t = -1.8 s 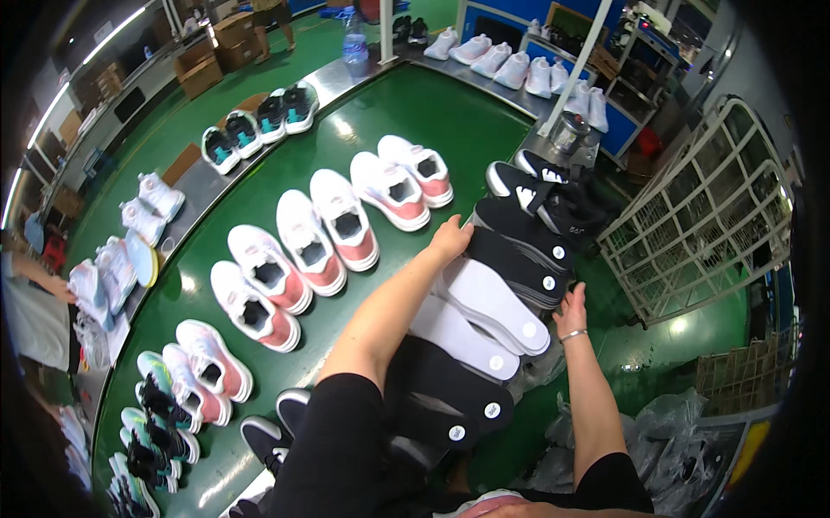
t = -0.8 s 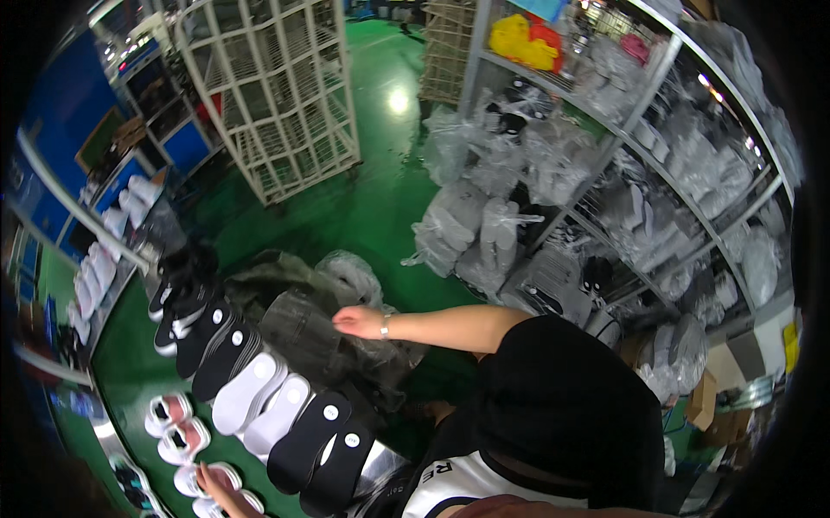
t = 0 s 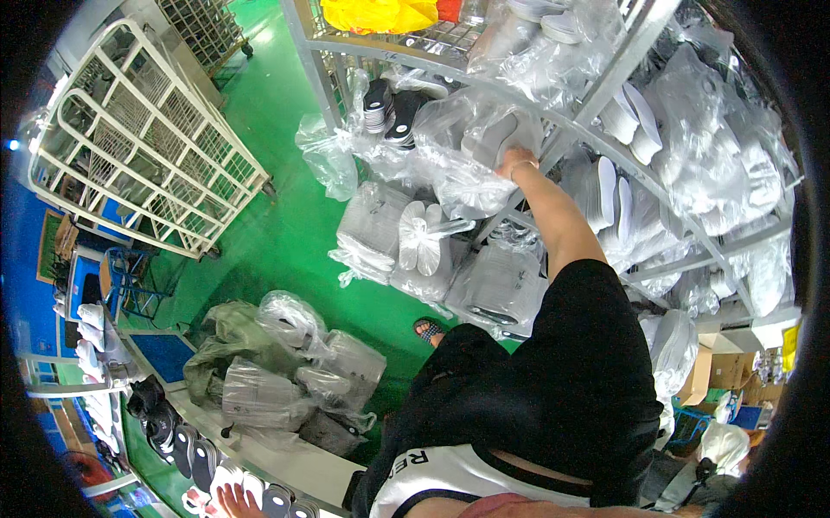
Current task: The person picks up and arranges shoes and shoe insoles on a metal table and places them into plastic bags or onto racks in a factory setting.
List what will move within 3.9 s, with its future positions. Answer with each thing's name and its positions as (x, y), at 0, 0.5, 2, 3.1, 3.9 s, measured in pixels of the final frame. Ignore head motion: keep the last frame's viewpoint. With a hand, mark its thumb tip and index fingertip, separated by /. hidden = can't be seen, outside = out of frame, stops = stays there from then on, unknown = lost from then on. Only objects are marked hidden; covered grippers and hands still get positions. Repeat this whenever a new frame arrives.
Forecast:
bunch of white insoles: (497, 137) (492, 135) (259, 509) (209, 474) (211, 469)
left hand: (230, 494)/(215, 487) (230, 443)/(225, 432) outside/(256, 505) (308, 511)/(301, 503) outside
right hand: (503, 166)/(509, 152) (519, 173)/(518, 156) (287, 512)/(245, 486) (218, 460)/(206, 452) (221, 442)/(203, 450)

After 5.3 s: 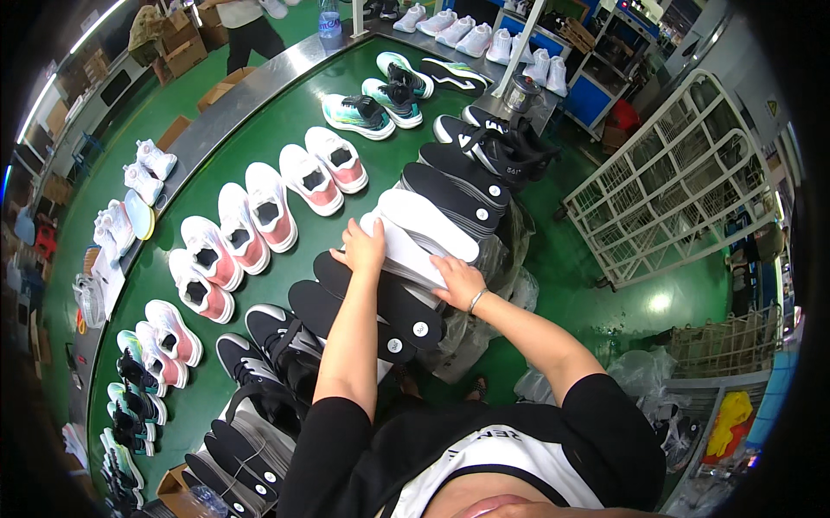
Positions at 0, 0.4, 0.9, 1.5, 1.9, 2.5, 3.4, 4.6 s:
stack of white insoles: (406, 254) (404, 253) (405, 249) (427, 251) stops
teal and black sneaker: (456, 75) (456, 75) (456, 75) (456, 75) (443, 85) (437, 84) (399, 93) (399, 93)
left hand: (378, 224)/(347, 221) (388, 226)/(367, 204) (385, 230)/(354, 218) (389, 233)/(361, 225) (396, 237)/(368, 229) unknown
right hand: (437, 293)/(431, 257) (439, 294)/(429, 264) (436, 289)/(427, 256) (477, 125)/(472, 117) (462, 84)/(469, 74) (451, 82)/(458, 72) (415, 108)/(416, 103) (451, 138)/(441, 131)

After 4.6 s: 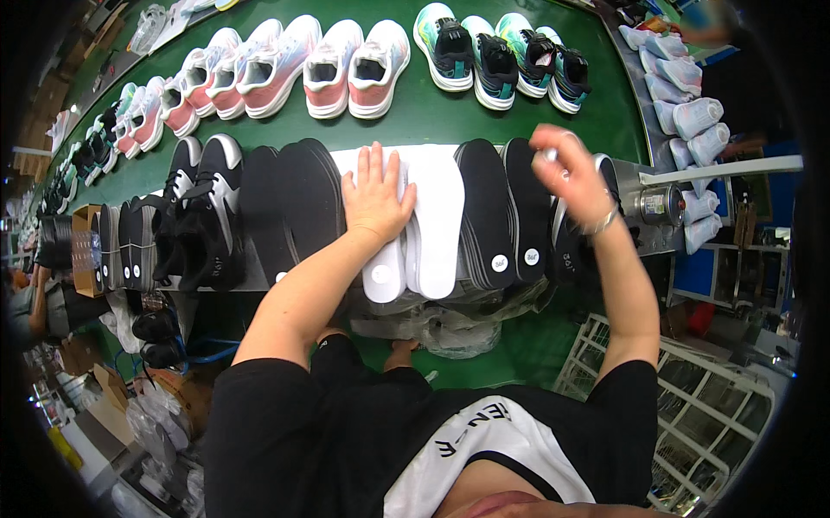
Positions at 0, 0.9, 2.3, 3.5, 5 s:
stack of white insoles: (384, 246) (390, 219) (406, 233) stops
left hand: (411, 187)/(392, 154) (410, 147)/(406, 144) (425, 129)/(432, 108) (213, 367)/(221, 338) (246, 118)/(250, 92)
right hand: (538, 164)/(537, 144) (429, 265)/(428, 261) (435, 350)/(433, 345) (361, 365)/(362, 358) (226, 283)/(227, 251)

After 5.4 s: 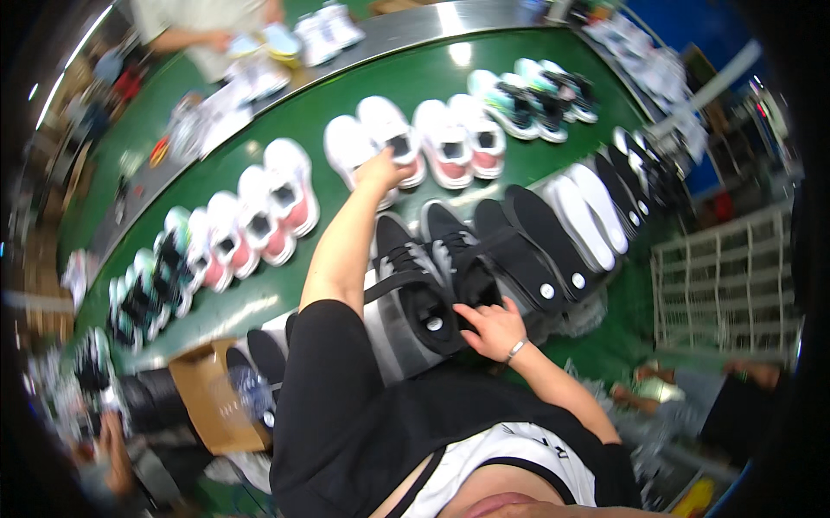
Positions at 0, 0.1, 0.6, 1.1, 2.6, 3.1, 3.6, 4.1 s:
white and pink sneaker: (292, 185) (292, 185) (306, 166) (294, 179) stops
white and pink sneaker: (266, 215) (266, 215) (278, 194) (271, 203) stops
pair of black and grey sneakers: (340, 462) (340, 462) (340, 462) (340, 462) (347, 457) (346, 456) (339, 500) hidden
left hand: (405, 167)/(388, 156) (356, 161)/(341, 153) (292, 206)/(296, 210) (342, 269)/(338, 253) (363, 440)/(353, 449) (373, 440)/(356, 456) (331, 461)/(329, 443) unknown
right hand: (468, 334)/(461, 307) (471, 331)/(465, 304) (480, 321)/(471, 295) (481, 308)/(473, 280) (505, 350)/(497, 339) (490, 308)/(473, 277) (499, 327)/(488, 309) (540, 380)/(542, 360)

